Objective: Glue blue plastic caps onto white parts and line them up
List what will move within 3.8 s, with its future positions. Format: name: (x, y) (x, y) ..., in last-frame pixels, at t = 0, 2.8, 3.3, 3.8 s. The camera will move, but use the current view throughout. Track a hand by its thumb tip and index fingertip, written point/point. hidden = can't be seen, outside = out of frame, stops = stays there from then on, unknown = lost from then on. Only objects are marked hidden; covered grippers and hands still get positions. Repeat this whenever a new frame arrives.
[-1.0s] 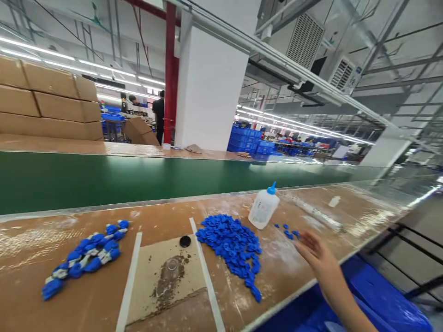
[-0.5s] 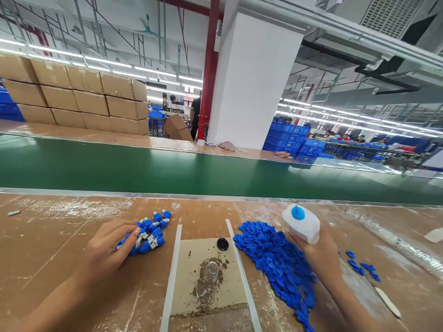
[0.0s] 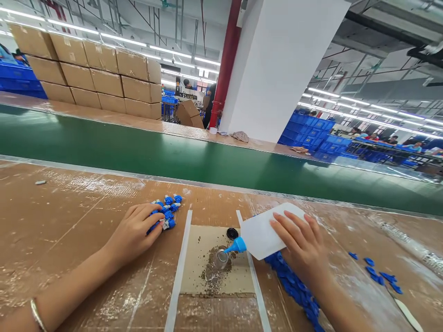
white glue bottle with blue nozzle: (269, 232) (377, 262) stops
left hand: (161, 221)/(165, 220) (146, 262)/(162, 248) (176, 248)/(180, 247) (172, 296)/(192, 287)

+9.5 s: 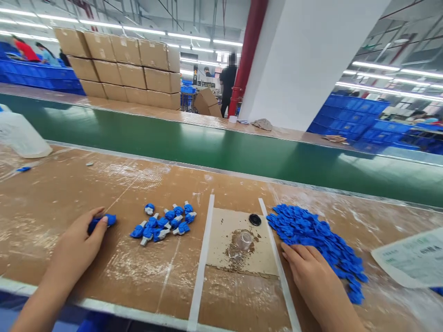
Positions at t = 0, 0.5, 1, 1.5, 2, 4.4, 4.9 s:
blue and white plastic part: (105, 220) (115, 222) stops
blue and white plastic part: (138, 231) (137, 236) (136, 241) (122, 237) (228, 283) (102, 228) (102, 228)
small blue plastic cap: hidden hidden (284, 283) (250, 240) (253, 266) hidden hidden
left hand: (108, 217)/(105, 210) (131, 241)/(142, 232) (129, 243)/(143, 236) (128, 244)/(126, 231) (227, 275)/(227, 270) (142, 247)/(147, 237) (138, 248)/(140, 233)

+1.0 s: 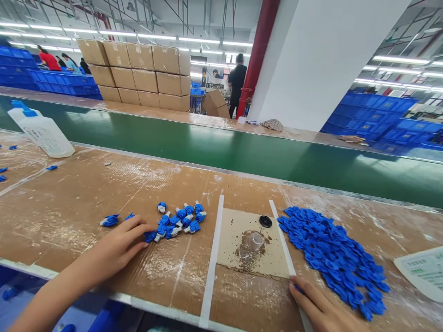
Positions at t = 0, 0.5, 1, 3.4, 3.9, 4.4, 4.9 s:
blue and white plastic part: (150, 236) (139, 231) (241, 281) (122, 221) stops
blue and white plastic part: hidden hidden hidden (156, 237) (154, 233) (208, 230) (232, 234)
small blue plastic cap: (298, 287) (262, 240) (266, 266) hidden hidden hidden hidden
small blue plastic cap: hidden hidden hidden hidden (297, 279) (296, 273) (254, 236)
left hand: (145, 237)/(157, 232) (144, 238)/(142, 226) (240, 273)/(239, 268) (157, 242)/(161, 233) (153, 242)/(155, 229) (210, 238)/(204, 228) (233, 241)/(226, 232)
right hand: (325, 308)/(291, 288) (266, 247)/(260, 227) (275, 271)/(272, 243) unknown

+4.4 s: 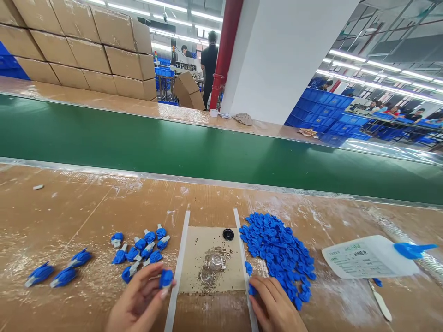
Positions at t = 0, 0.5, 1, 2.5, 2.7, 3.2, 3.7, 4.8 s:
blue and white plastic part: (166, 278) (190, 279) (202, 293) (72, 280) stops
blue and white plastic part: (130, 271) (130, 271) (130, 271) (127, 284) (123, 296) (154, 288) (178, 292) (158, 303)
small blue plastic cap: (252, 290) (216, 264) (213, 287) hidden hidden hidden hidden hidden
small blue plastic cap: (248, 267) (248, 267) (248, 267) hidden (256, 279) (243, 278) (219, 271) hidden
left hand: (169, 285)/(166, 267) (193, 284)/(189, 267) (205, 298)/(204, 279) (129, 289)/(135, 273) (125, 300)/(134, 281) (152, 293)/(156, 278) (177, 288)/(180, 282) (166, 298)/(156, 281)
right hand: (254, 292)/(246, 282) (221, 272)/(214, 254) (220, 296)/(225, 271) unknown

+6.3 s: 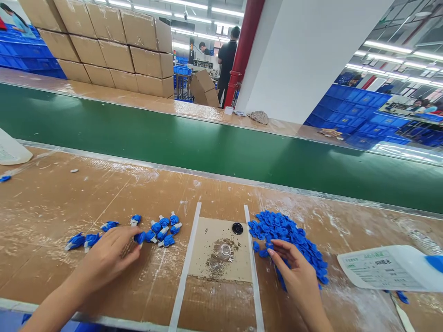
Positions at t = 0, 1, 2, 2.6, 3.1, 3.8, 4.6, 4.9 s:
blue and white plastic part: (141, 237) (222, 302) (182, 284) (184, 285) (122, 252) (119, 253) (115, 254) (115, 254)
blue and white plastic part: hidden hidden hidden hidden hidden (148, 238) (171, 255) (195, 266)
small blue plastic cap: (269, 245) (249, 287) (198, 286) hidden hidden hidden hidden hidden
small blue plastic cap: hidden hidden hidden hidden (175, 283) (188, 292) (227, 254) (225, 256)
left hand: (141, 247)/(147, 236) (223, 305)/(220, 318) (185, 287)/(189, 273) (194, 289)/(194, 280) (128, 257)/(130, 245) (153, 239)/(154, 236) (170, 254)/(171, 243) (199, 267)/(198, 259)
right hand: (270, 250)/(272, 243) (250, 294)/(248, 286) (199, 299)/(207, 272) (191, 305)/(191, 283) (185, 292)/(175, 280) (197, 311)/(185, 300) (230, 260)/(232, 237) (227, 262)/(229, 239)

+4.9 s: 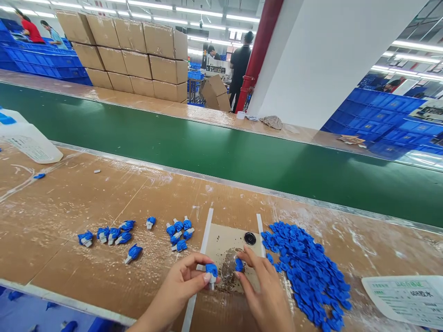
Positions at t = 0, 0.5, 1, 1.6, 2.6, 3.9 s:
blue and white plastic part: (211, 273) (225, 283) (205, 276) hidden (137, 241) (137, 241)
blue and white plastic part: (180, 246) (180, 246) (180, 246) (180, 246) (216, 275) hidden
small blue plastic cap: (239, 265) (236, 282) hidden hidden hidden hidden
left hand: (213, 274)/(212, 265) (226, 287)/(222, 267) (207, 276)/(204, 266) (158, 249)/(163, 240) (214, 271)/(218, 264) (158, 257)/(164, 250)
right hand: (241, 272)/(243, 247) (241, 292)/(245, 262) (241, 283)/(241, 264) (271, 266)/(264, 261) (245, 279)/(251, 257) (279, 275)/(274, 273)

